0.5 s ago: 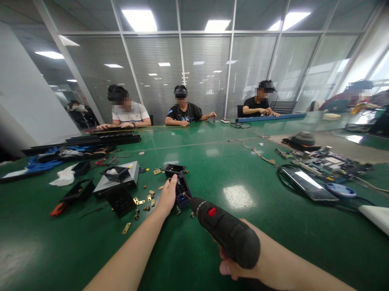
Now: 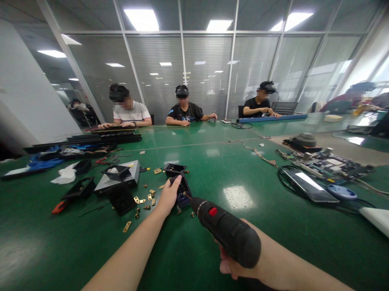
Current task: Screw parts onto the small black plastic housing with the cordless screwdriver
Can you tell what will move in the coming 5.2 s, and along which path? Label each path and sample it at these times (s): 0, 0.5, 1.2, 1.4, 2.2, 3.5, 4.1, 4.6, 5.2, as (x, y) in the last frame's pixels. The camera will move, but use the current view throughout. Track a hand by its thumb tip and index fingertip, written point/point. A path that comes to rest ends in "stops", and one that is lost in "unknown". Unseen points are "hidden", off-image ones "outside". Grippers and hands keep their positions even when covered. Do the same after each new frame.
right hand: (218, 281)/(229, 266) (218, 282)/(223, 254) (219, 282)/(225, 258) (219, 280)/(224, 253) (220, 283)/(224, 254) (218, 287)/(223, 258) stops

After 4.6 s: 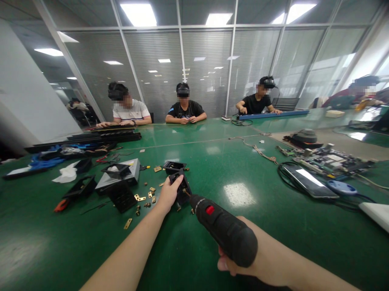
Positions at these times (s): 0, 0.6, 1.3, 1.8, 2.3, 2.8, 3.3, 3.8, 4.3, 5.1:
right hand: (218, 280)/(223, 255) (220, 277)/(224, 253) (218, 276)/(225, 255) (218, 275)/(225, 259) (217, 278)/(224, 254) (217, 276)/(222, 251) (222, 284)/(222, 258) (224, 288)/(228, 266) outside/(224, 264) outside/(228, 265)

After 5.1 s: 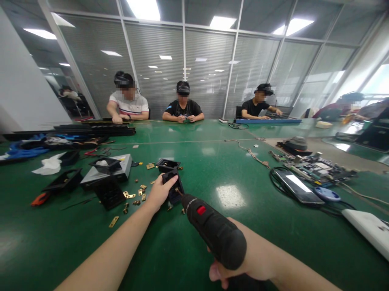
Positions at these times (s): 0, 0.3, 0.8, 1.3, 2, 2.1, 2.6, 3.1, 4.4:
black cordless screwdriver: (213, 229) (213, 229) (214, 231) (213, 232) (212, 242) (212, 241) (214, 232) (210, 236) (214, 233)
right hand: outside/(216, 268) outside/(216, 268) outside/(217, 274) outside/(215, 272) outside/(216, 275) outside/(218, 273) (200, 290)/(209, 269) outside/(208, 266) outside/(205, 276)

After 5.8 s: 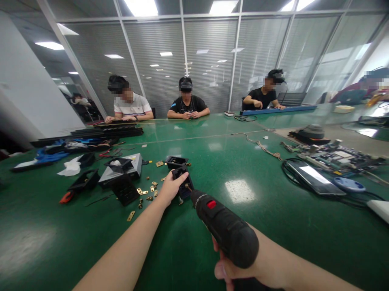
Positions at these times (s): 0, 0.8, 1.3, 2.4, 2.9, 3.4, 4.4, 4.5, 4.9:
black cordless screwdriver: (225, 225) (225, 224) (225, 224) (221, 227) (218, 225) (215, 226) (218, 227) stops
right hand: (212, 282)/(219, 265) (214, 287)/(218, 262) (213, 284)/(218, 264) (207, 247)/(200, 237) (201, 252)/(194, 236) (201, 242)/(194, 233) (186, 233)/(184, 234) (185, 233)/(182, 232) (199, 246)/(198, 241)

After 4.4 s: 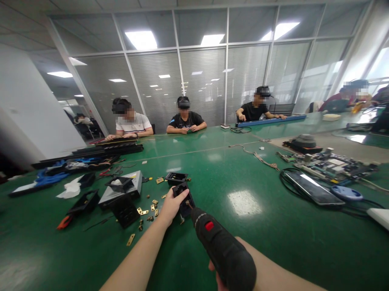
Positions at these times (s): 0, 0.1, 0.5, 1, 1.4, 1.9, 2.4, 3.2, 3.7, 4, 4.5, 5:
right hand: (190, 256)/(187, 257) (188, 256)/(185, 255) (204, 271)/(202, 266) outside/(219, 285) outside/(222, 284) outside/(213, 290) outside/(226, 290) outside outside outside/(227, 287) outside/(224, 287) outside/(221, 282)

